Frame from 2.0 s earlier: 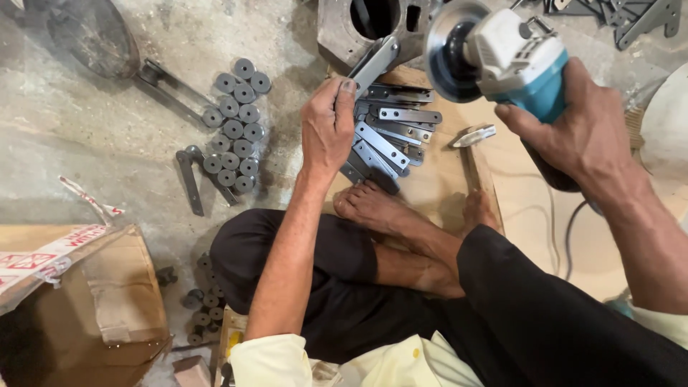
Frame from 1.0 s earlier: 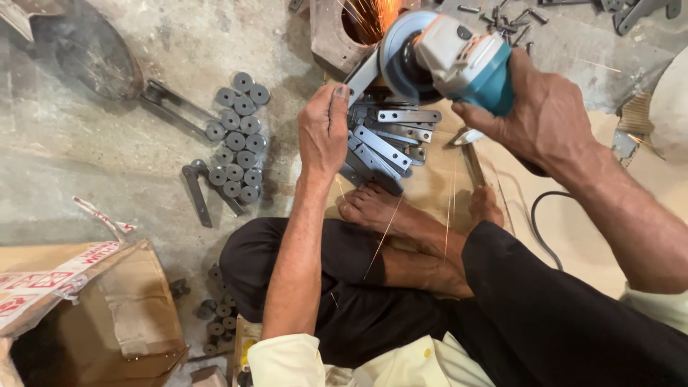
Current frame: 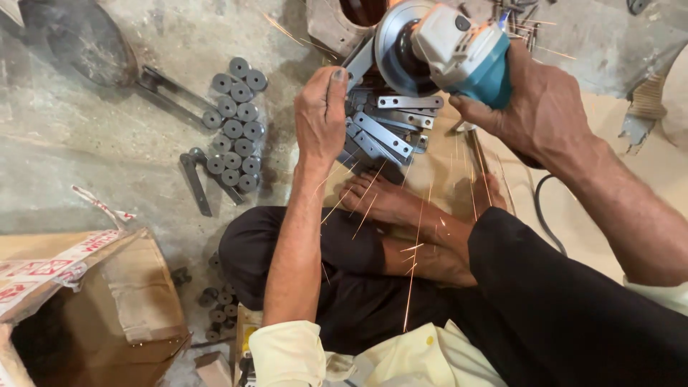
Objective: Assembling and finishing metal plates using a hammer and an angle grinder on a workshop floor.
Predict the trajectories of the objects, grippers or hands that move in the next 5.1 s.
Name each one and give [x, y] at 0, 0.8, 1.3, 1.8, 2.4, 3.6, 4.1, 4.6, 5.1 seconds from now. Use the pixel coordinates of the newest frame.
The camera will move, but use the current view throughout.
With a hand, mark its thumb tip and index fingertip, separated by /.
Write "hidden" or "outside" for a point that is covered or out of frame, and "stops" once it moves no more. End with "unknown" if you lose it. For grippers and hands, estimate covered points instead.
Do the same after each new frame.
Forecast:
teal angle grinder: [473, 65] [462, 77] [433, 84] [406, 86] [421, 84] [625, 60] [626, 46] stops
wooden-handled hammer: [479, 163] [479, 163] [479, 163] [479, 163] [479, 163] [479, 163] [479, 163] [514, 129] [470, 53]
left hand: [338, 68]/[346, 73] [334, 73]/[342, 90] [337, 70]/[347, 74] [337, 72]/[349, 81] [341, 72]/[348, 80] [335, 71]/[346, 98] [336, 71]/[348, 97] [343, 75]/[349, 91] [343, 74]/[350, 92]
right hand: [456, 102]/[501, 44] [474, 97]/[521, 63] [450, 108]/[491, 55] [465, 95]/[508, 51] [448, 104]/[490, 53] [572, 112]/[582, 104] [540, 118]/[569, 102] [518, 110]/[511, 110] [465, 99]/[474, 96]

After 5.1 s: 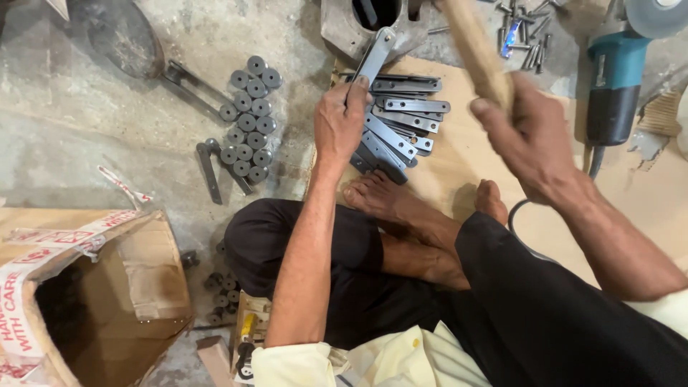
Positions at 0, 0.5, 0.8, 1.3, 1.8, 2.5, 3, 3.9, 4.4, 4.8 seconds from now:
wooden-handled hammer: [484, 65] [555, 66] [506, 69] [580, 76] [460, 74] [453, 80] [523, 69] [508, 117] [528, 156] [528, 156]
riveted metal plate assembly: [372, 62] [370, 58] [376, 58] [376, 59] [376, 59] [374, 63] [381, 62] [353, 92] [401, 159] [395, 168]
left hand: [361, 78]/[367, 96] [356, 75]/[364, 102] [359, 76]/[363, 105] [361, 78]/[362, 103] [358, 73]/[360, 102] [361, 72]/[360, 103] [364, 76]/[358, 107] [348, 108]/[362, 133] [403, 172]/[404, 177] [407, 182]/[409, 173]
right hand: [477, 109]/[486, 107] [494, 102]/[501, 93] [477, 109]/[492, 101] [495, 114]/[507, 105] [480, 97]/[487, 101] [477, 110]/[495, 92] [492, 99]/[501, 101] [507, 137]/[531, 120] [414, 145]/[408, 124] [410, 140]/[399, 132]

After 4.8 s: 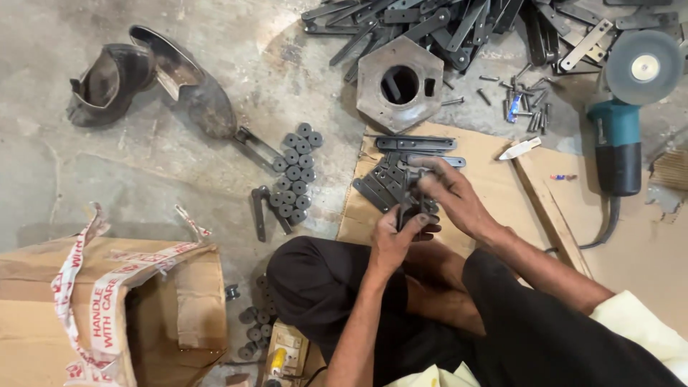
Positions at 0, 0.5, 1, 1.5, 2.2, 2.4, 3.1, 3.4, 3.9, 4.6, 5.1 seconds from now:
wooden-handled hammer: [545, 204] [545, 204] [545, 204] [545, 204] [545, 204] [545, 204] [545, 204] [545, 204] [545, 204] [443, 123] [450, 103]
flat steel plate with rounded end: hidden hidden [415, 186] [408, 190] [403, 140] [407, 134] [404, 122] [404, 126] [403, 122] stops
left hand: [424, 216]/[427, 209] [406, 203]/[411, 199] [351, 179]/[357, 176] [379, 177]/[384, 177] [403, 139]/[412, 143] [404, 138]/[413, 140] [405, 126]/[413, 135] stops
right hand: [424, 179]/[416, 175] [419, 134]/[416, 126] [431, 203]/[433, 192] [430, 194]/[434, 177] [508, 101]/[512, 95] [510, 104]/[515, 91] [412, 87]/[413, 79] [410, 99]/[410, 96] [511, 169]/[535, 149] [451, 133]/[460, 118] [457, 126]/[470, 123]

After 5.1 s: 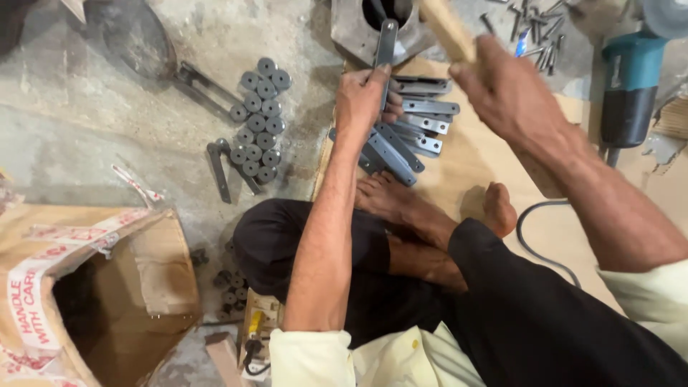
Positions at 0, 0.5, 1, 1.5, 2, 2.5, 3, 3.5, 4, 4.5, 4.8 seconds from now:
wooden-handled hammer: [457, 43] [518, 56] [446, 71] [524, 170] [528, 160] stops
flat steel plate with rounded end: [384, 58] [383, 54] [387, 63] [361, 124] [315, 162] [328, 164] [353, 151] [370, 144] [385, 127] [388, 66] [385, 68]
round metal spacer: [281, 80] [281, 80] [281, 80] [281, 80] [286, 74] [342, 87] [381, 122] [384, 122] [399, 96] [402, 44] [399, 49]
small steel rivet: [390, 25] [390, 24] [375, 63] [360, 103] [341, 119] [325, 133] [364, 127] [380, 122] [397, 96] hidden hidden
left hand: [384, 62]/[395, 84] [386, 63]/[397, 87] [388, 68]/[399, 89] [364, 138]/[373, 124] [294, 151]/[321, 155] [305, 146]/[337, 160] [335, 135]/[362, 158] [358, 129]/[380, 154] [374, 107]/[400, 131] [385, 69]/[392, 91] [382, 73]/[391, 94]
right hand: [457, 74]/[471, 70] [474, 70]/[487, 57] [458, 94]/[475, 93] [536, 158]/[546, 156] [300, 95]/[292, 70] [343, 105]/[332, 81] [394, 123]/[377, 107] [394, 130]/[388, 107] [401, 106]/[403, 77] [404, 123]/[410, 108] [400, 177]/[412, 157]

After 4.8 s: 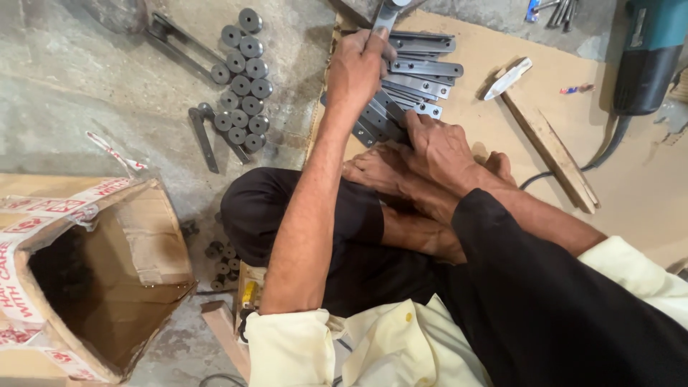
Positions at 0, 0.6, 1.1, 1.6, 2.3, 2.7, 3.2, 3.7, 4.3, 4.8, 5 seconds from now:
flat steel plate with rounded end: [383, 24] [382, 23] [381, 20] [381, 16] [377, 16] [379, 17] [378, 17] [376, 21] [373, 12] [371, 18] [370, 19]
flat steel plate with three holes: hidden [417, 136] [408, 108] [425, 72] [412, 28] [417, 21] [416, 22] [395, 27] [387, 24] [386, 20] [385, 18]
round metal spacer: [400, 2] outside outside outside outside outside outside hidden hidden hidden hidden
left hand: [380, 30]/[390, 55] [379, 28]/[390, 55] [379, 27]/[389, 55] [378, 27]/[389, 53] [379, 23]/[388, 49] [380, 22]/[388, 51] [379, 22]/[388, 51] [377, 25]/[390, 37] [369, 24]/[373, 37] [383, 29]/[386, 64] [382, 28]/[385, 68]
right hand: [397, 149]/[411, 127] [437, 119]/[427, 112] [405, 114]/[395, 100] [412, 83]/[410, 74] [409, 18]/[408, 24] [411, 7]/[416, 6] [409, 11]/[418, 9] [387, 9]/[393, 24] [386, 7]/[394, 29] [385, 5]/[394, 30] [386, 10]/[394, 35]

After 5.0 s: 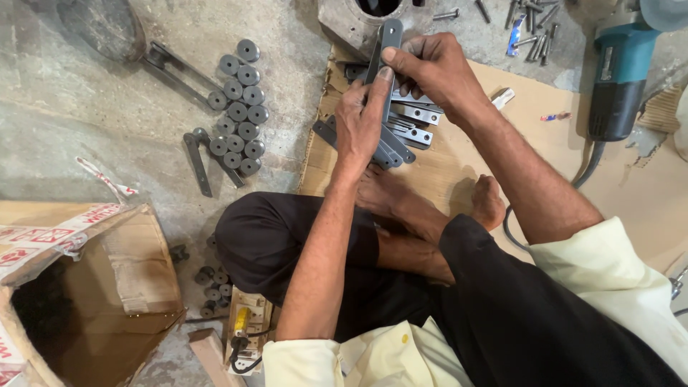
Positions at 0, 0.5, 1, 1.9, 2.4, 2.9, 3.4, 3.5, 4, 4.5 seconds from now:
teal angle grinder: [625, 56] [625, 56] [625, 56] [625, 56] [625, 56] [635, 69] [621, 78] [630, 72] [582, 128] [543, 128]
wooden-handled hammer: [503, 103] [515, 161] [470, 79] [460, 57] [502, 103] [528, 194] stops
flat steel plate with rounded end: [373, 62] [370, 64] [369, 66] [370, 67] [373, 66] [367, 67] [365, 74] [368, 69] [371, 62] [380, 56]
flat steel plate with three holes: [387, 62] [384, 60] [383, 61] [384, 65] [381, 61] [376, 64] [356, 71] [358, 62] [378, 54] [383, 49]
left hand: [385, 73]/[386, 105] [384, 71]/[387, 94] [382, 72]/[384, 99] [383, 73]/[382, 99] [374, 73]/[385, 98] [381, 82]/[383, 90] [351, 70]/[360, 86] [357, 68]/[366, 81] [374, 78]/[377, 74] [357, 65]/[361, 82]
right hand: [388, 56]/[396, 77] [495, 151]/[521, 137] [469, 84]/[485, 41] [448, 74]/[462, 21] [482, 115]/[505, 84] [602, 103]/[660, 88] [645, 81]/[582, 106] [670, 71]/[579, 89] [602, 117]/[557, 108] [555, 128]/[522, 116]

